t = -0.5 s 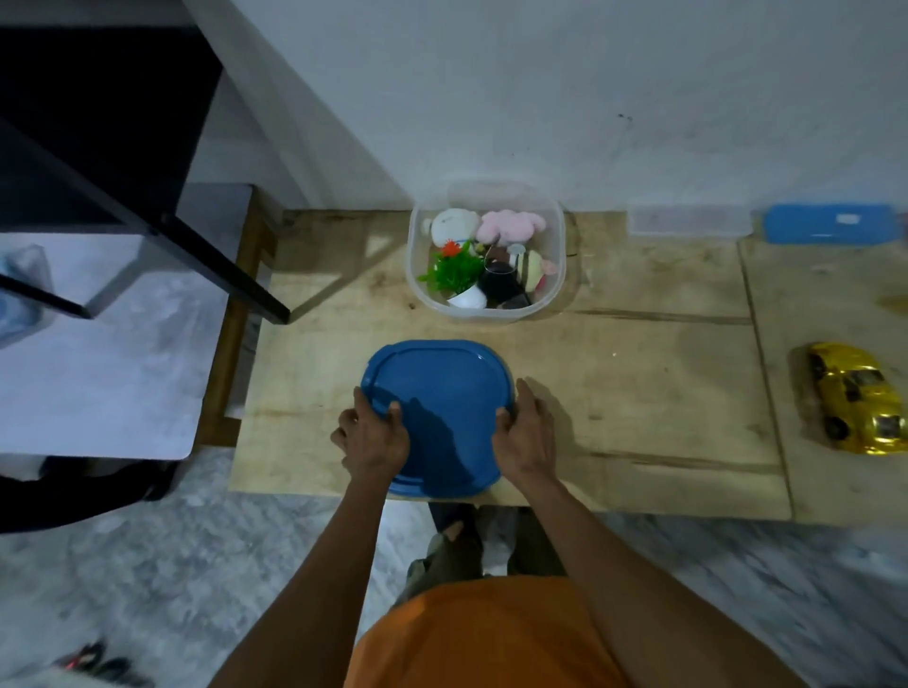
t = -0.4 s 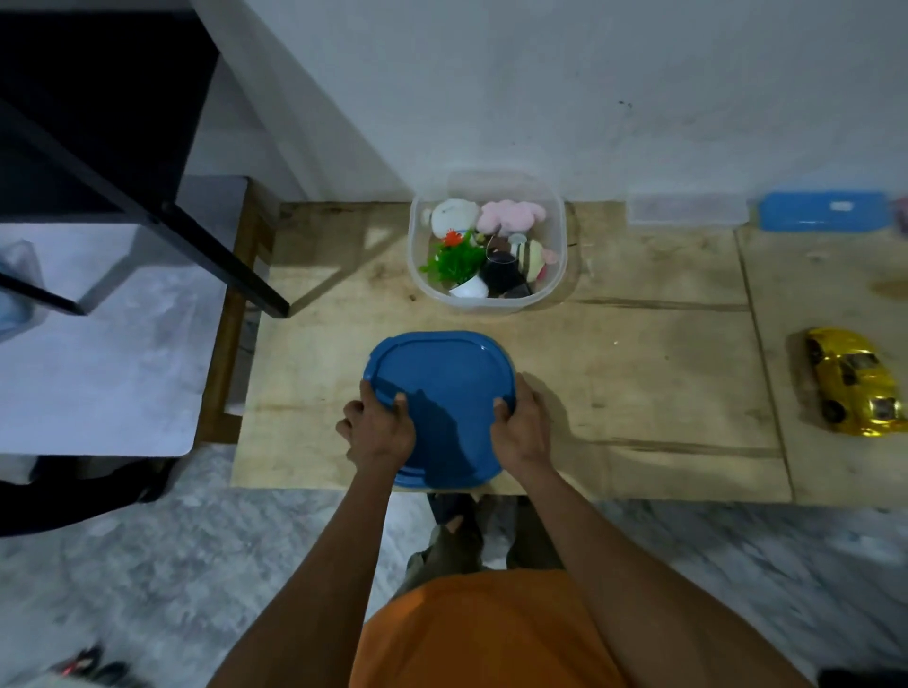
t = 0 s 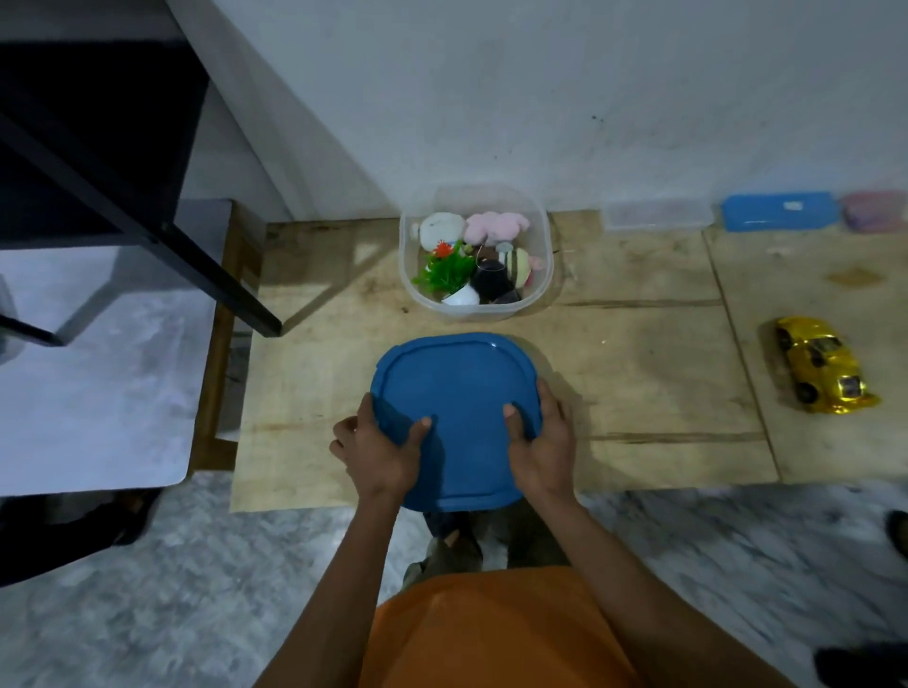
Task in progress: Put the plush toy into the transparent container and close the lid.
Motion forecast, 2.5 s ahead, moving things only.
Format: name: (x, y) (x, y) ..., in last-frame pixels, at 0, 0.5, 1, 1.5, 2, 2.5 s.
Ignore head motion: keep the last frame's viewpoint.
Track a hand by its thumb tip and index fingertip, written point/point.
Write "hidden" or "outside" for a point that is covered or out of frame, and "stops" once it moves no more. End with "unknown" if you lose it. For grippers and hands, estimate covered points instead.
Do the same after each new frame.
blue plastic lid: (457, 421) (487, 281) (478, 241) (488, 238) stops
left hand: (430, 415)/(369, 394) (483, 281)/(408, 251) (471, 246)/(403, 220) (488, 240)/(418, 209) (491, 240)/(431, 210) (496, 243)/(443, 215)
right hand: (511, 405)/(543, 378) (536, 274)/(574, 249) (519, 234)/(552, 214) (524, 231)/(554, 197) (513, 238)/(542, 204) (515, 237)/(535, 205)

